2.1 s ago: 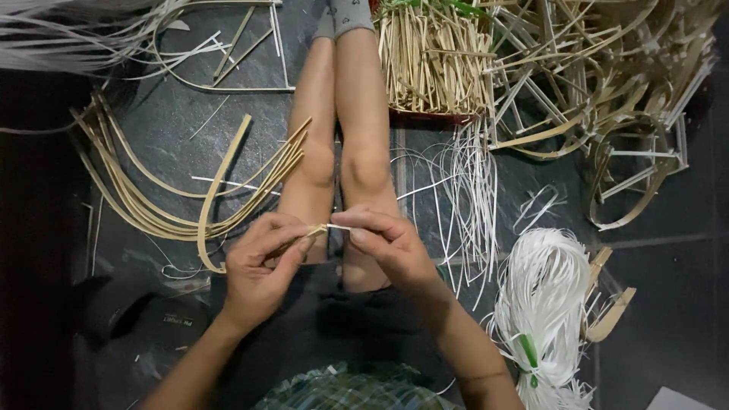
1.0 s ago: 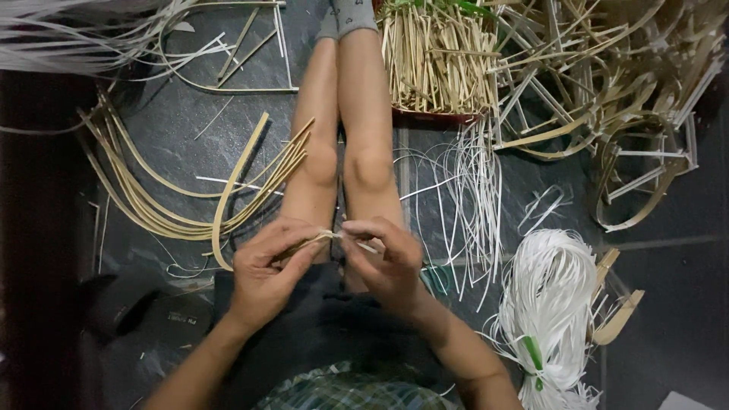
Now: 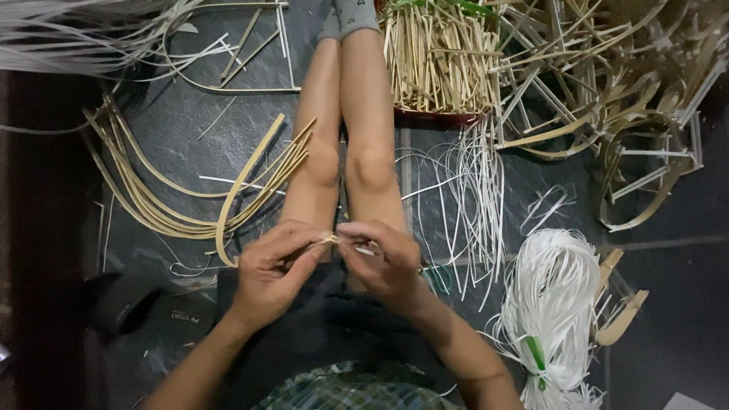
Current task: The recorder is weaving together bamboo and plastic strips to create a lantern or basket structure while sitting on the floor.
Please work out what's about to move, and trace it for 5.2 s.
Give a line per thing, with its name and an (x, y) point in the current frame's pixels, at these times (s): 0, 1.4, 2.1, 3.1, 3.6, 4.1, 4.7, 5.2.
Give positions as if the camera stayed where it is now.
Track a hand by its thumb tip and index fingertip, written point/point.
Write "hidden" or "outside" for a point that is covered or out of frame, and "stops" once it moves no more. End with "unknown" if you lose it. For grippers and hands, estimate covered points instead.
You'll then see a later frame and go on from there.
curved bamboo strip frame with cross stick: (223, 212) (220, 213) (215, 183) (111, 182) (191, 157) (340, 196) (324, 158) (235, 103)
white plastic binding strip: (342, 239) (335, 225) (367, 252) (351, 259) (371, 254) (381, 246) (427, 285) (405, 169)
left hand: (317, 252)/(324, 235) (318, 253)/(325, 242) (346, 266)/(360, 253) (326, 262)/(350, 234) (358, 263)/(372, 243) (350, 273)/(355, 251) (334, 288)/(353, 267) (39, 45)/(45, 38)
right hand: (341, 242)/(347, 224) (337, 221)/(354, 214) (365, 229)/(362, 236) (358, 284)/(343, 275) (358, 264)/(344, 268) (348, 224)/(352, 203) (499, 285)/(491, 279) (682, 268)/(672, 258)

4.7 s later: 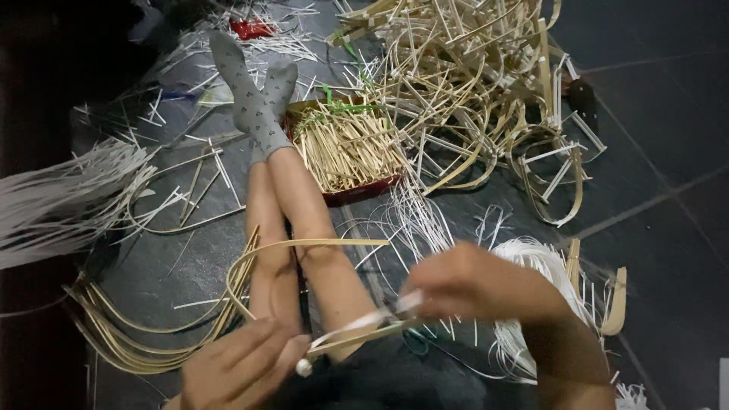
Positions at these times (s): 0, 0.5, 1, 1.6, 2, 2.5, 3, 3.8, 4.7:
curved bamboo strip frame with cross stick: (245, 256) (185, 244) (282, 227) (298, 246) (291, 232) (292, 239) (289, 225) (279, 238) (280, 226)
white plastic binding strip: (359, 323) (332, 241) (303, 246) (293, 310) (282, 296) (311, 283) (272, 285) (275, 289) (262, 286)
left hand: (287, 358)/(296, 333) (32, 258)/(36, 252) (237, 260)/(236, 248) (273, 308)/(275, 295) (284, 311)/(278, 293) (268, 309)/(268, 294) (275, 310)/(276, 293) (265, 295)/(263, 282) (260, 302)/(256, 286)
right hand: (410, 299)/(407, 297) (616, 228)/(609, 224) (488, 241)/(485, 220) (301, 314)/(296, 306) (281, 284)/(286, 273) (341, 274)/(332, 262) (268, 272)/(281, 270) (308, 276)/(296, 274) (256, 270)/(263, 263)

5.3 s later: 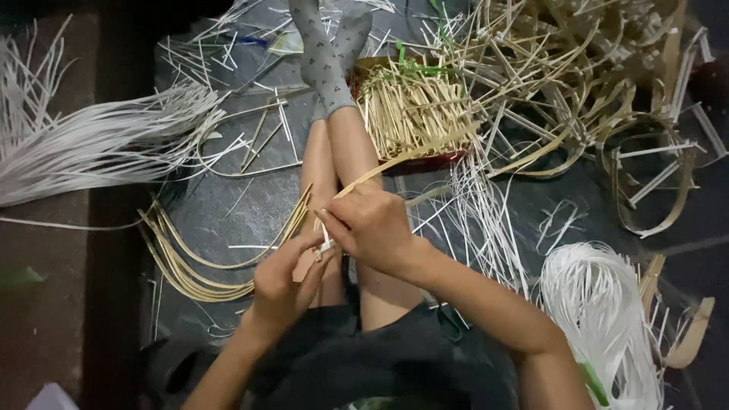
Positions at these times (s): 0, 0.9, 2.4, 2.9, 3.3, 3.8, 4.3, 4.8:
curved bamboo strip frame with cross stick: (353, 184) (347, 189) (339, 200) (340, 201) (340, 201) (303, 182) (321, 183) (277, 173)
white plastic binding strip: (326, 236) (350, 242) (370, 256) (371, 257) (347, 251) (363, 247) (350, 243) (343, 243)
left hand: (323, 256)/(317, 237) (322, 248)/(321, 236) (341, 261)/(340, 248) (340, 263)/(344, 247) (337, 259)/(340, 241) (347, 237)/(347, 223) (324, 226)/(321, 211) (313, 222)/(305, 215)
right hand: (320, 216)/(335, 218) (372, 229)/(361, 222) (383, 228)/(374, 223) (380, 233)/(371, 225) (363, 253)/(358, 248) (381, 269)/(368, 268) (380, 272)/(364, 275) (380, 279)/(365, 280)

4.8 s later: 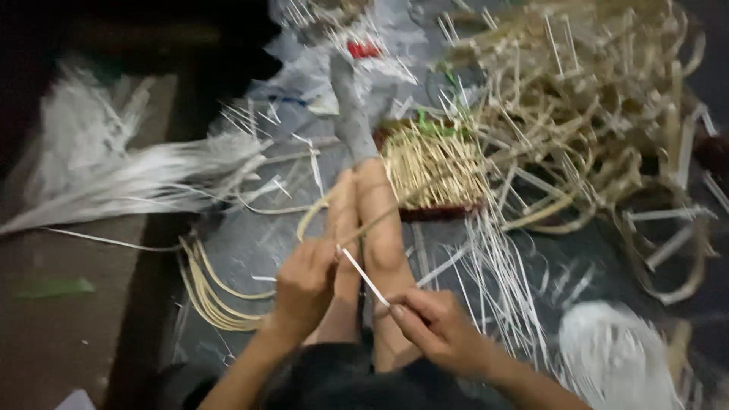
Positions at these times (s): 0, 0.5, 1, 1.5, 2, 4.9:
curved bamboo strip frame with cross stick: (313, 211) (345, 218) (287, 197) (350, 239) (353, 235) (170, 208)
white plastic binding strip: (364, 277) (358, 277) (345, 277) (377, 270) (387, 272) (300, 263)
left hand: (339, 255)/(333, 249) (334, 259)/(329, 241) (317, 255)/(317, 240) (339, 318)/(350, 299) (346, 317)/(355, 304) (132, 228)/(136, 219)
right hand: (396, 312)/(382, 312) (386, 308)/(373, 305) (371, 321)/(364, 314) (399, 228)/(398, 228) (415, 230)/(413, 234) unknown

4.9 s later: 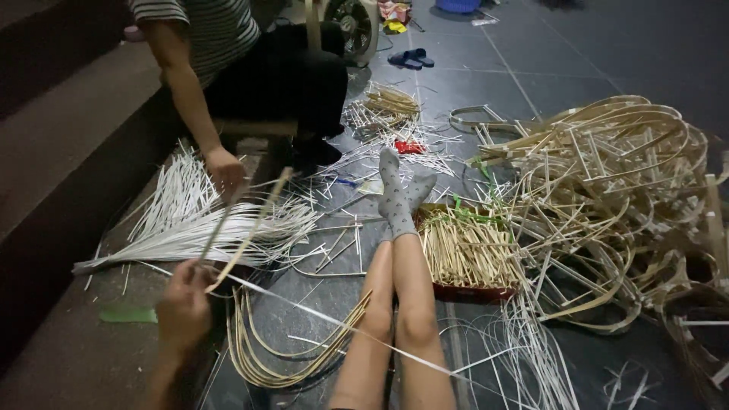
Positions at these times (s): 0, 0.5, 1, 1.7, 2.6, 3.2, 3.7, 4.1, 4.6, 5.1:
curved bamboo strip frame with cross stick: (233, 260) (295, 238) (339, 264) (369, 282) (349, 276) (359, 282) (313, 240) (413, 287) (382, 292) (385, 281)
white plastic binding strip: (336, 322) (404, 368) (368, 300) (405, 303) (425, 315) (405, 319) (388, 310) (400, 317) (416, 326) (415, 326)
left hand: (202, 274)/(206, 266) (266, 282)/(271, 272) (349, 313)/(356, 298) (379, 347)/(384, 329) (387, 352)/(393, 339) (377, 349)/(385, 337) (273, 265)/(273, 253) (372, 313)/(375, 296) (388, 360)/(395, 343) (383, 358)/(393, 340)

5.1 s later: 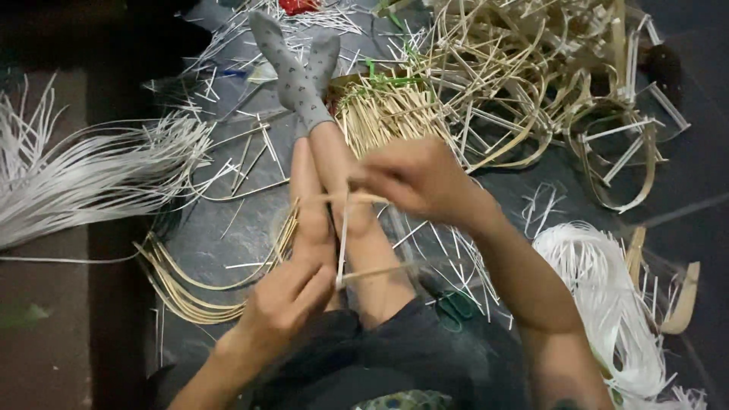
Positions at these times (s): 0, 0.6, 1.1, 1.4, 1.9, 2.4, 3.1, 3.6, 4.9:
curved bamboo strip frame with cross stick: (302, 202) (299, 219) (290, 222) (293, 204) (295, 218) (280, 209) (288, 209) (276, 218) (314, 230)
white plastic binding strip: (343, 241) (326, 256) (330, 259) (353, 228) (321, 263) (386, 213) (325, 245) (325, 228) (335, 285)
left hand: (317, 281)/(323, 262) (312, 277)/(312, 257) (321, 269)/(320, 254) (335, 273)/(332, 259) (290, 253)/(294, 230) (300, 257)/(301, 249) (302, 240)/(304, 224) (299, 267)/(303, 249) (315, 273)/(315, 250)
right hand: (361, 200)/(358, 199) (358, 222)/(356, 230) (369, 268)/(361, 259) (370, 206)/(366, 203) (352, 297)/(361, 304) (472, 176)/(470, 180) (342, 261)/(335, 235) (347, 197)/(348, 197) (354, 315)/(360, 306)

